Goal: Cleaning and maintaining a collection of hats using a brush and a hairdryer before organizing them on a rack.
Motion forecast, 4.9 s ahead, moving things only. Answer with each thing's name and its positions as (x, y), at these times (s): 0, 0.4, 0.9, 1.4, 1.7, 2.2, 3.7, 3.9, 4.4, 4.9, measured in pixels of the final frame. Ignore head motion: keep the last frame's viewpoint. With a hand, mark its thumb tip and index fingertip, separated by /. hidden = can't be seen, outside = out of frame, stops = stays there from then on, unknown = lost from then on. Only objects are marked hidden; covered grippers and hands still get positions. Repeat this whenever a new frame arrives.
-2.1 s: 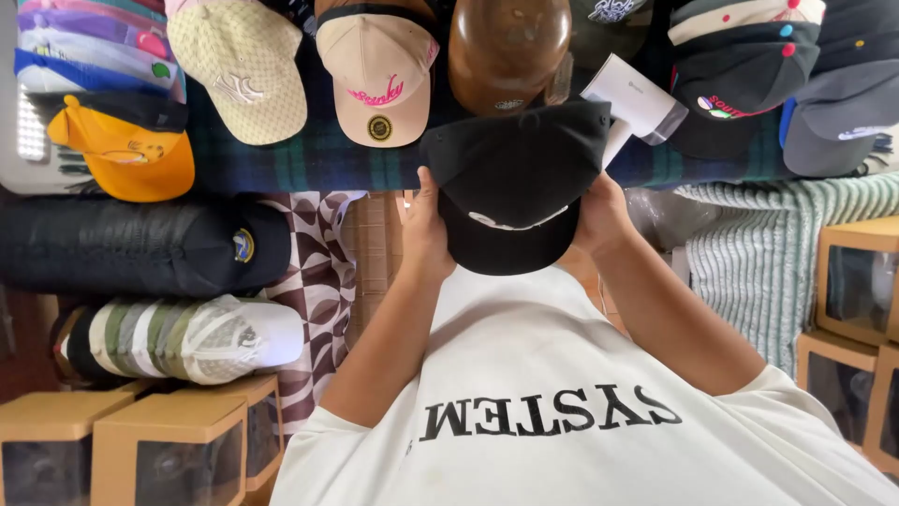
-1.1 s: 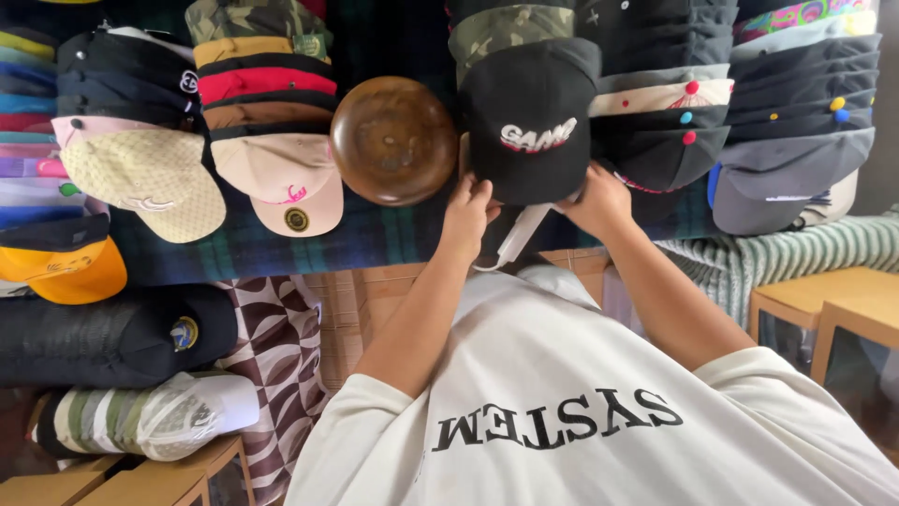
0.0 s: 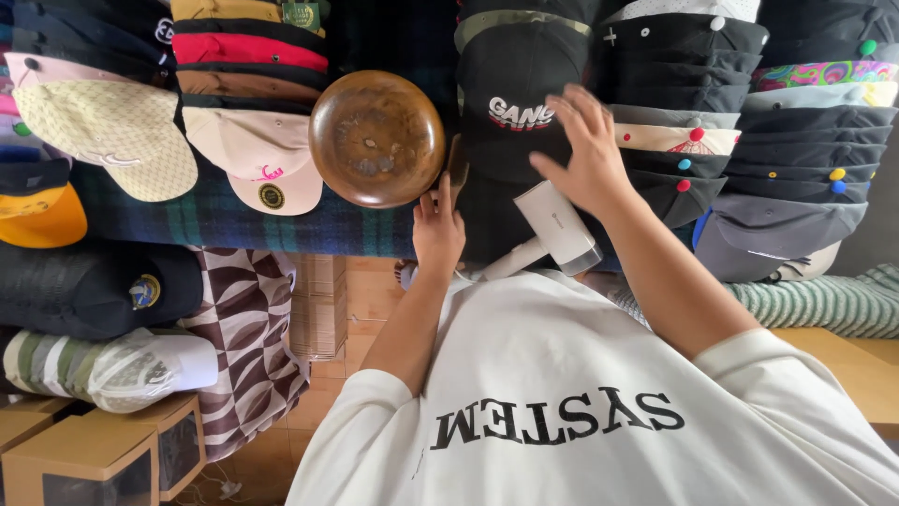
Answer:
beige cap with pink embroidery: (256, 157) (256, 157) (256, 157) (256, 157) (256, 157) (256, 157) (267, 153) (265, 154) (246, 190) (442, 251)
wooden brush: (454, 171) (398, 228) (398, 231) (398, 231) (398, 231) (398, 231) (226, 176) (226, 175) (218, 192) (218, 192)
left hand: (455, 211)/(444, 175) (387, 249)/(374, 219) (474, 211)/(462, 188) (511, 122)/(457, 93) (492, 121)/(456, 100) (488, 174)/(481, 153) (247, 206)/(225, 201) (247, 208)/(224, 202) (193, 209)/(183, 202) (386, 218)/(387, 180)
right hand: (535, 157)/(548, 102) (516, 121)/(528, 64) (545, 74)/(585, 18) outside outside (535, 201)/(561, 139) (331, 191)/(353, 182) (318, 193)/(345, 189) (334, 235)/(337, 213) (495, 267)/(496, 220)

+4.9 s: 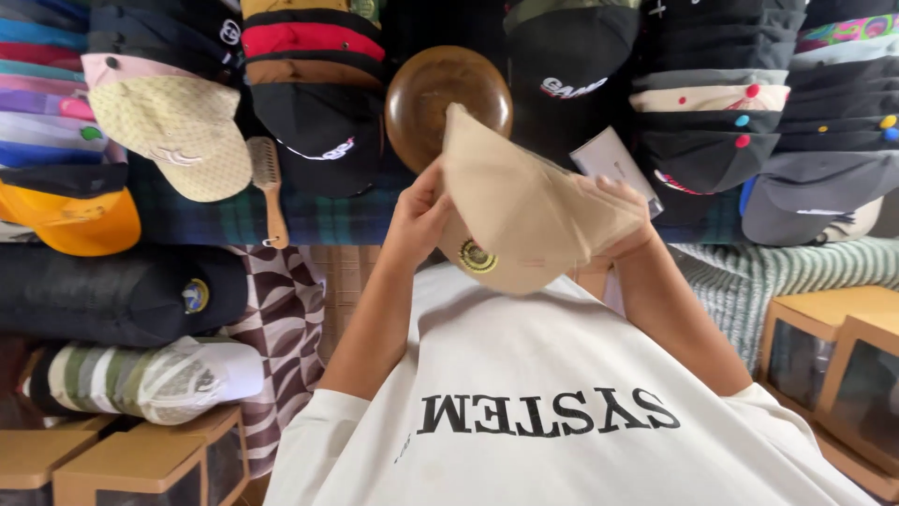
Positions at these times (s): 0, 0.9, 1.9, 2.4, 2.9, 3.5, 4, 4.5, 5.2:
beige cap with pink embroidery: (527, 208) (481, 181) (454, 132) (450, 127) (454, 133) (442, 138) (436, 133) stops
wooden brush: (270, 188) (270, 188) (270, 188) (270, 188) (270, 188) (270, 188) (275, 182) (245, 195) (388, 43)
left hand: (458, 188)/(458, 151) (420, 177)/(408, 154) (436, 191)/(417, 198) (384, 148)/(366, 122) (397, 78)/(404, 66) (385, 76)/(405, 67) (286, 203)/(254, 190) (237, 199)/(238, 204) (381, 85)/(379, 46)
right hand: (564, 232)/(567, 182) (495, 180)/(476, 169) (440, 22)/(434, 57) (537, 79)/(525, 55) (480, 91)/(490, 52) (465, 97)/(464, 56) (510, 166)/(535, 137) (417, 117)/(429, 48) (426, 143)/(477, 55)

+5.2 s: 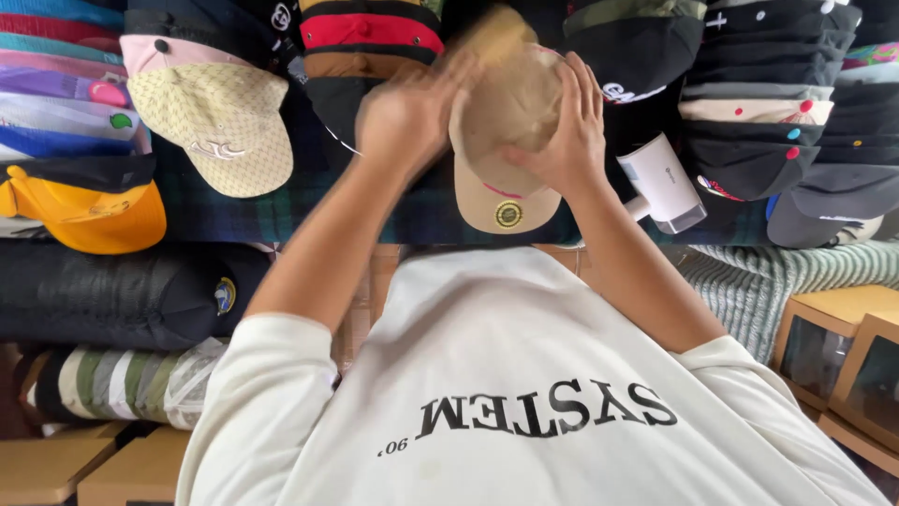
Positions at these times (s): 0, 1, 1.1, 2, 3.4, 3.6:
wooden brush: (480, 49) (444, 83) (453, 86) (512, 92) (449, 95) (438, 119)
left hand: (470, 92)/(470, 52) (428, 116)/(431, 81) (440, 139)/(437, 100) (454, 147)/(479, 109) (441, 145)/(436, 102) (436, 156)/(427, 118)
right hand: (497, 150)/(562, 64) (496, 152)/(554, 58) (499, 153)/(549, 54) (559, 70)/(554, 52) (569, 67)/(577, 44) (541, 75)/(543, 61)

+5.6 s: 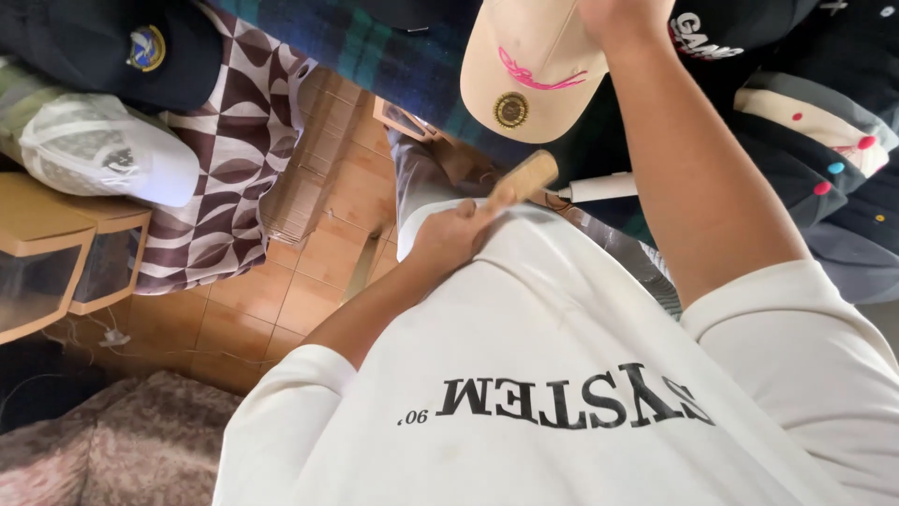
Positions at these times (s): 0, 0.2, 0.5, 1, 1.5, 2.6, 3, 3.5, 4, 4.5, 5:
wooden brush: (511, 190) (547, 158) (497, 126) (438, 126) (621, 174) (596, 82) (516, 136) (649, 81) (618, 71) outside outside
left hand: (489, 223)/(497, 189) (510, 186)/(533, 164) (468, 162)/(484, 141) (411, 171)/(409, 139) (578, 199)/(595, 180) (619, 2)/outside (617, 0)/outside outside outside outside outside

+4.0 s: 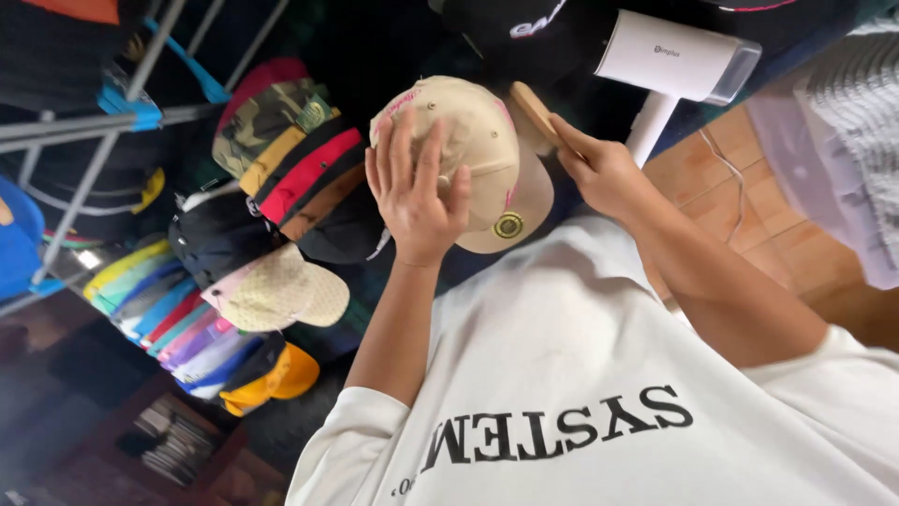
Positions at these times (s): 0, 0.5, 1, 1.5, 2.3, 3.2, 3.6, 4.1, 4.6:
wooden brush: (538, 121) (441, 63) (377, 147) (409, 157) (411, 77) (493, 77) (464, 70) (564, 188) (476, 107)
left hand: (465, 174)/(441, 130) (450, 175)/(399, 131) (456, 185)/(383, 161) (445, 192)/(367, 173) (427, 173)/(395, 140) (442, 160)/(405, 127) (433, 160)/(403, 131) (433, 161)/(403, 137) (483, 235)/(409, 200)
right hand: (564, 163)/(556, 124) (495, 72)/(454, 56) (391, 123)/(367, 133) (453, 132)/(417, 147) (459, 80)/(425, 66) (532, 95)/(510, 61) (493, 69)/(468, 55) (581, 223)/(583, 181) (517, 163)/(498, 151)

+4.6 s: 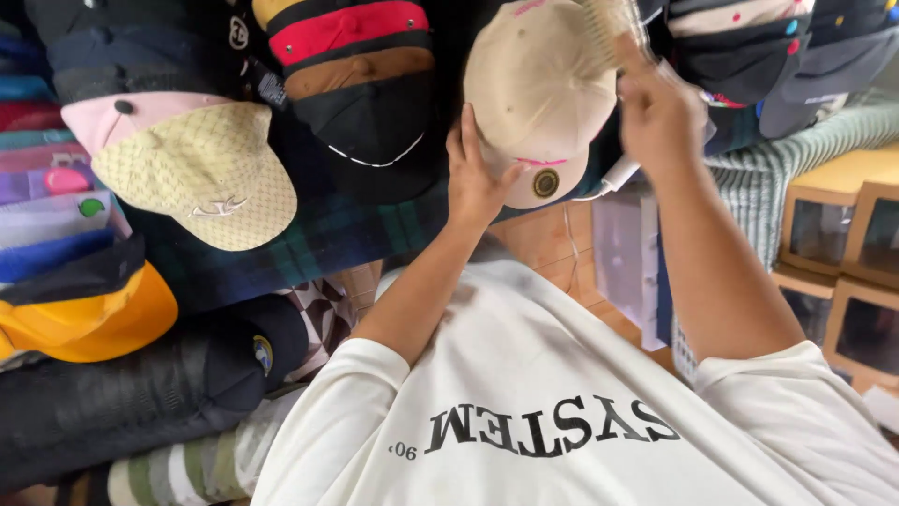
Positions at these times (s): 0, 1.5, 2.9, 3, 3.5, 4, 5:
wooden brush: (618, 31) hidden (591, 225) (546, 222) (390, 228) (606, 124) (598, 137)
white hairdryer: (621, 170) (621, 170) (621, 170) (621, 170) (621, 170) (621, 170) (690, 112)
left hand: (531, 168)/(463, 108) (490, 177)/(479, 179) (482, 190)/(470, 181) (486, 214)/(478, 200) (420, 245)/(411, 229) (445, 194)/(444, 168) (562, 49)/(556, 13)

